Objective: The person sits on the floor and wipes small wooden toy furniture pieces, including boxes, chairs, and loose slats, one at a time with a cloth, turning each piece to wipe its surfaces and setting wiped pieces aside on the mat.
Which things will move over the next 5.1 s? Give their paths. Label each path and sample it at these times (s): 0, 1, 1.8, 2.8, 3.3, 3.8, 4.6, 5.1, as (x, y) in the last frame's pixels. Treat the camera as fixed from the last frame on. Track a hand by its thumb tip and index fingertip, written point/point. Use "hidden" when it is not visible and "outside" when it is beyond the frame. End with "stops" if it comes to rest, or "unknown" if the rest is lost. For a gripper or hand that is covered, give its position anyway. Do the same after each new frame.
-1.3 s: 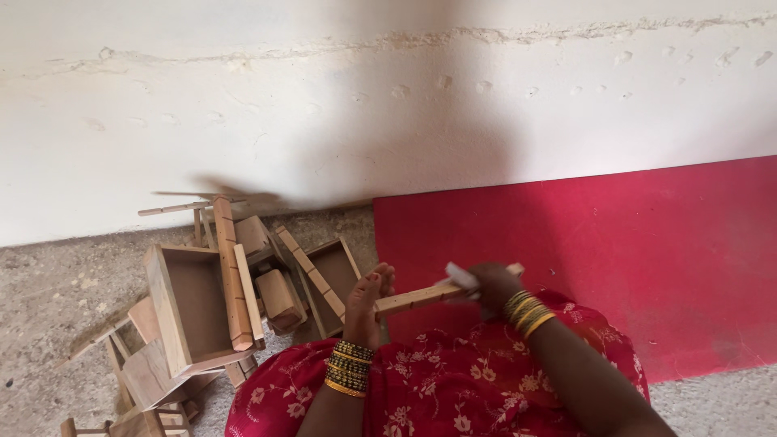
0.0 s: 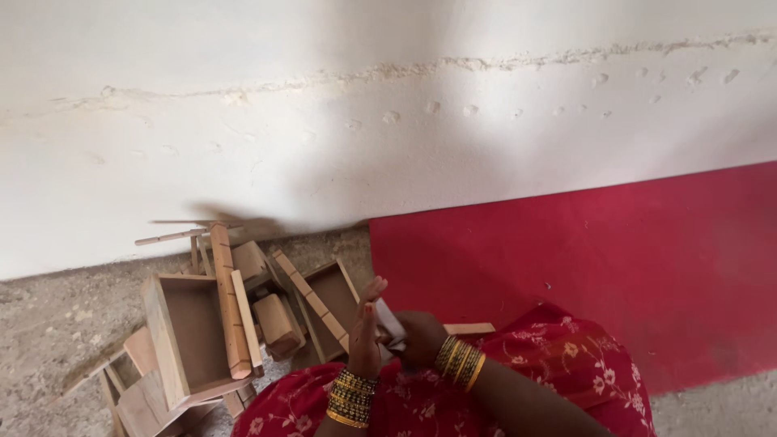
notched wooden slat: (454, 329) (397, 328) (372, 314) (594, 267) (584, 290) stops
notched wooden slat: (313, 301) (313, 301) (313, 301) (313, 301) (313, 301) (310, 306) (391, 294) (481, 302)
white wiping cloth: (388, 325) (415, 330) (449, 301) (623, 300) (643, 296) (509, 276) (524, 267) (427, 321)
left hand: (367, 305)/(381, 281) (351, 301)/(360, 275) (274, 303)/(296, 310) (314, 290)/(321, 285) (308, 292)/(308, 290) (344, 297)/(317, 297) (400, 321)/(385, 300) (433, 329)/(451, 344)
right hand: (384, 347)/(387, 331) (413, 340)/(415, 330) (442, 322)/(455, 316) (601, 294)/(619, 303) (649, 300)/(653, 300) (521, 271)/(528, 283) (528, 258)/(528, 263) (443, 322)/(441, 316)

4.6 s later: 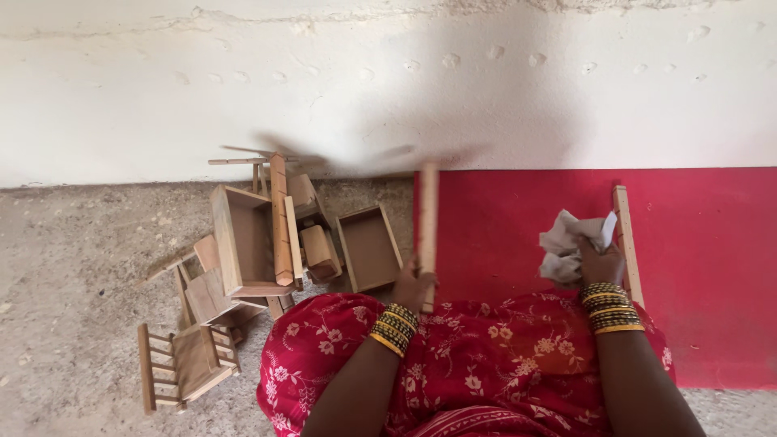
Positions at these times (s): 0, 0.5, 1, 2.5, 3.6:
notched wooden slat: (427, 237) (514, 253) (506, 227) (548, 287) (689, 230)
white wiping cloth: (571, 243) (459, 277) (489, 272) (621, 241) (689, 262)
left hand: (433, 274)/(422, 254) (464, 285)/(479, 303) (476, 291)/(483, 275) (496, 332)/(492, 284) (480, 308)/(466, 268)
right hand: (576, 234)/(576, 239) (474, 280)/(473, 276) (495, 274)/(516, 251) (625, 235)/(599, 234) (667, 268)/(693, 271)

